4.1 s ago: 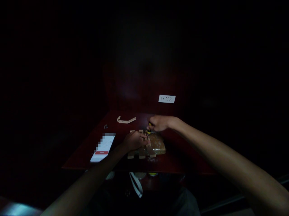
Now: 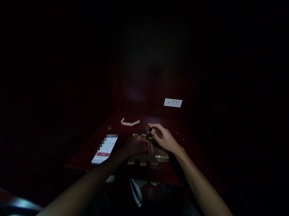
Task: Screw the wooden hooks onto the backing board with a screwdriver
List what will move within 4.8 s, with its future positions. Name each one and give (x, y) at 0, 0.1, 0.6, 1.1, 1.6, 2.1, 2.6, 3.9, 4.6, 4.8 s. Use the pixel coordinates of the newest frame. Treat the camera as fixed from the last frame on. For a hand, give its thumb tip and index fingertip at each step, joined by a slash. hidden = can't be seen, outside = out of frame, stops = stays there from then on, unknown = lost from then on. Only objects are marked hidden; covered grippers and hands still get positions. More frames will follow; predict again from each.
right hand: (153, 133)/(149, 125) (152, 132)/(148, 125) (150, 132)/(148, 124) (152, 134)/(151, 125) (151, 133)/(149, 125) (152, 133)/(152, 126) (152, 130)/(147, 127) (145, 130)/(150, 129) stops

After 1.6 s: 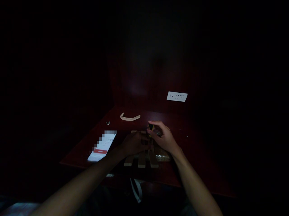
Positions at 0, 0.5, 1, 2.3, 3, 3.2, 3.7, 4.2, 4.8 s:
yellow and black screwdriver: (151, 130) (152, 130) (150, 132) (150, 133) (151, 134) (150, 134) (151, 134) (152, 133) (150, 136)
right hand: (151, 132)/(149, 123) (153, 131)/(153, 124) (152, 129)/(147, 124) (144, 128)/(151, 127) stops

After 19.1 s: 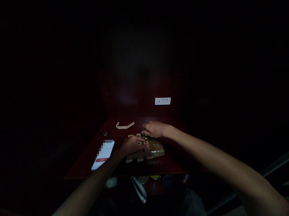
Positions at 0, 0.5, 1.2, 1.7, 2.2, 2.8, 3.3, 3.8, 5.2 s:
yellow and black screwdriver: (146, 136) (145, 136) (145, 136) (145, 135) (145, 134) (146, 133) (156, 123) (161, 126) (166, 124)
left hand: (148, 146)/(145, 141) (148, 146)/(145, 142) (148, 146)/(145, 143) (148, 146)/(145, 142) (148, 146)/(145, 144) (147, 146)/(146, 145) (119, 126)/(122, 123) (104, 135)/(104, 135) (124, 126)/(123, 124)
right hand: (143, 133)/(146, 131) (142, 133)/(144, 131) (142, 134)/(144, 131) (143, 135)/(144, 131) (143, 135)/(146, 132) (143, 135)/(147, 134) (159, 122)/(159, 123) (163, 126)/(160, 125) (167, 124)/(164, 123)

